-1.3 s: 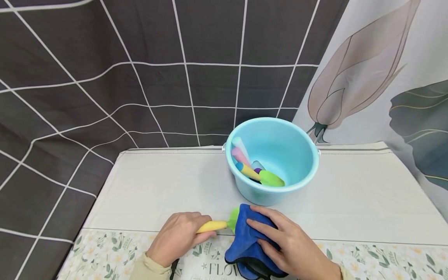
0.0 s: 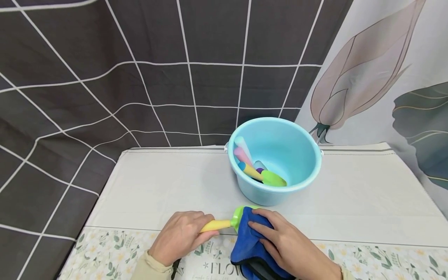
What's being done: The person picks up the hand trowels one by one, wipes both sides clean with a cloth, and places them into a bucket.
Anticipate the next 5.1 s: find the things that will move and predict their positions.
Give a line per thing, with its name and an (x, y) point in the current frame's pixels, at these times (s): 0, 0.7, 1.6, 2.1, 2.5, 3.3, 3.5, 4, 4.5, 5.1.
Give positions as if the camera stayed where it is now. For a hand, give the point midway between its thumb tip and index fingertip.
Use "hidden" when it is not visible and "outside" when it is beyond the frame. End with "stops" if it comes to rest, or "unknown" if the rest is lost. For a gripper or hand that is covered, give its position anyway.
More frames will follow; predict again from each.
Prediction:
blue cloth with black trim: (260, 244) (264, 243) (269, 239) (267, 235) (262, 233) (252, 240) (249, 242) (244, 243) (247, 243) (253, 244)
left hand: (220, 232) (216, 230) (211, 229) (210, 228) (212, 230) (215, 231) (215, 231) (217, 231) (220, 231) (216, 232)
right hand: (256, 237) (261, 234) (267, 229) (266, 224) (264, 226) (251, 234) (246, 235) (243, 234) (247, 236) (253, 236)

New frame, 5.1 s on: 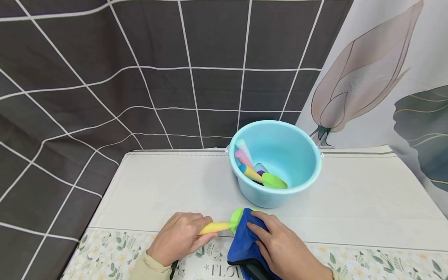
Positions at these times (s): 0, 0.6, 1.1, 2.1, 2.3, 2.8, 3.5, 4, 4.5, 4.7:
blue cloth with black trim: (253, 246) (262, 245) (269, 242) (272, 239) (272, 239) (275, 236) (265, 239) (250, 242) stops
left hand: (217, 234) (214, 235) (209, 235) (206, 231) (207, 232) (207, 232) (210, 235) (218, 233) (223, 238) (222, 239)
right hand: (253, 238) (263, 235) (270, 229) (275, 227) (275, 227) (279, 223) (266, 233) (250, 239) (244, 238) (244, 240)

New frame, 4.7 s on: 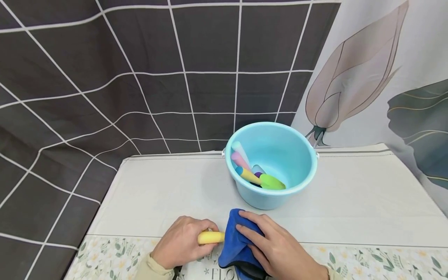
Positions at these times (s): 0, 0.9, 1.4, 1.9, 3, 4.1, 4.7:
blue cloth with black trim: (246, 246) (247, 244) (250, 244) (257, 242) (268, 240) (268, 241) (257, 245)
right hand: (242, 242) (246, 239) (249, 238) (256, 233) (268, 229) (269, 231) (258, 239)

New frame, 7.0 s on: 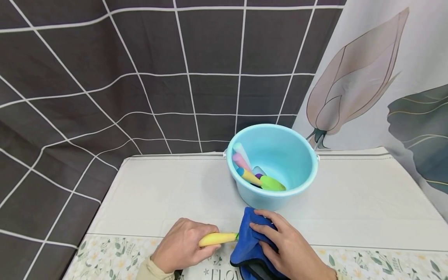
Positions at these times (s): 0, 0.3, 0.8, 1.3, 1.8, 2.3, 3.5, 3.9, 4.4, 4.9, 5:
green hand trowel with yellow handle: (232, 236) (232, 237) (229, 237) (227, 236) (223, 236) (218, 235) (182, 201) (181, 183) (203, 172) (229, 170) (233, 169)
blue cloth with black trim: (257, 246) (258, 245) (260, 245) (262, 245) (265, 246) (269, 247) (297, 240) (317, 233) (331, 224) (337, 218) (337, 218)
left hand: (221, 245) (220, 245) (218, 245) (214, 245) (211, 245) (205, 243) (167, 211) (166, 195) (188, 183) (216, 177) (220, 177)
right hand: (257, 238) (259, 236) (260, 235) (263, 235) (265, 236) (269, 235) (299, 226) (320, 218) (336, 210) (343, 201) (343, 200)

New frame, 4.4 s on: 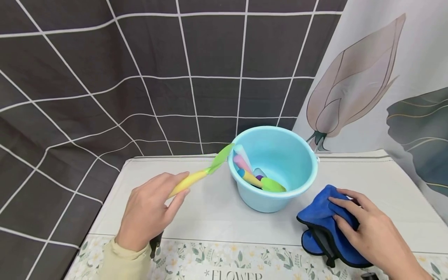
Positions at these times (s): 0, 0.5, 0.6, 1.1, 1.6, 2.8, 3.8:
green hand trowel with yellow handle: (204, 173) (230, 171) (234, 170) (252, 178) (260, 180) (276, 184) hidden
blue cloth with black trim: (331, 226) (337, 219) (337, 220) (338, 218) (336, 219) (332, 221) (331, 220)
left hand: (190, 183) (217, 178) (221, 178) (243, 179) (250, 179) (270, 184) unknown
right hand: (336, 211) (343, 202) (343, 202) (343, 198) (338, 200) (334, 203) unknown

